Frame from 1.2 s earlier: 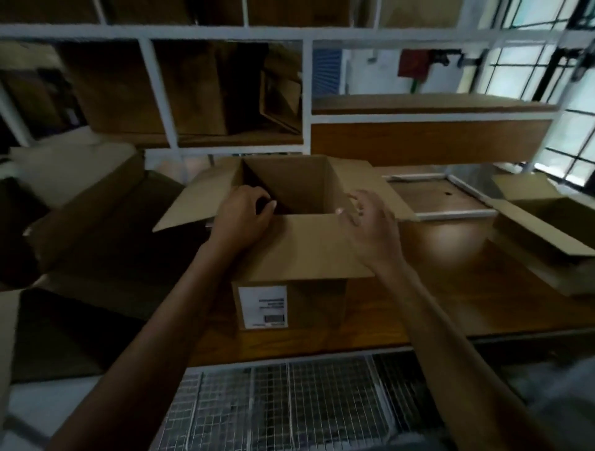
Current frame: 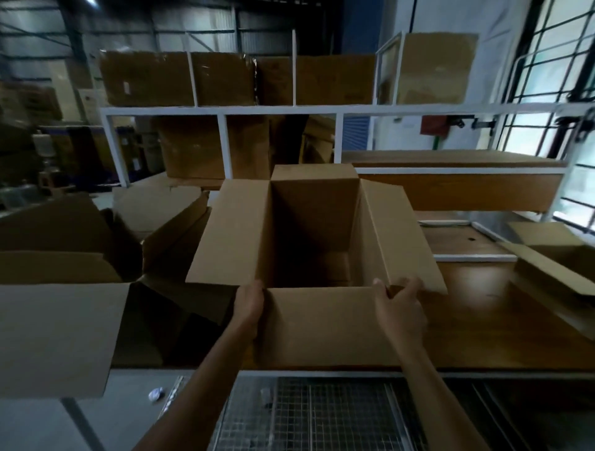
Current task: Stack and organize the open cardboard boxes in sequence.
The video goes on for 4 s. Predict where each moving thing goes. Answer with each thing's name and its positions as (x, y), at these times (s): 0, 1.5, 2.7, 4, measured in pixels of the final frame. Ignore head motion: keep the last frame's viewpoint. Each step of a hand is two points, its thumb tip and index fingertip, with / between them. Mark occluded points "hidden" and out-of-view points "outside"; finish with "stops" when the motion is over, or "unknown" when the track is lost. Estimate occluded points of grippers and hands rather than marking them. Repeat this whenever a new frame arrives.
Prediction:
open cardboard box with white label: (314, 265) (121, 128) (137, 239) (124, 227)
left hand: (258, 284)/(269, 293) outside (13, 225)/outside (107, 375)/(127, 337)
right hand: (378, 279)/(408, 276) (111, 143)/(145, 119) (94, 229)/(100, 230) (154, 400)/(199, 373)

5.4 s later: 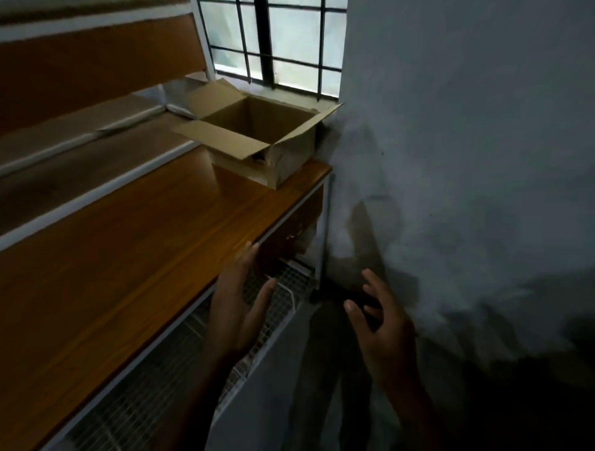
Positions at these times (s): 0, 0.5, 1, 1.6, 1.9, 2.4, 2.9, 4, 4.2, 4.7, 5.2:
smaller open cardboard box: (260, 138) (260, 138) (260, 138) (264, 147) (256, 165) (195, 226) outside hidden hidden hidden hidden
left hand: (274, 277)/(257, 240) (313, 146)/(297, 129) (268, 103)/(257, 97) (264, 145)/(230, 168) (263, 163)/(248, 209) (201, 253)/(201, 263) outside unknown
right hand: (345, 299)/(363, 270) (360, 149)/(365, 128) (322, 80)/(320, 73) (303, 124)/(295, 119) (294, 137)/(285, 127) (233, 181)/(223, 174) (47, 240)/(76, 234) unknown

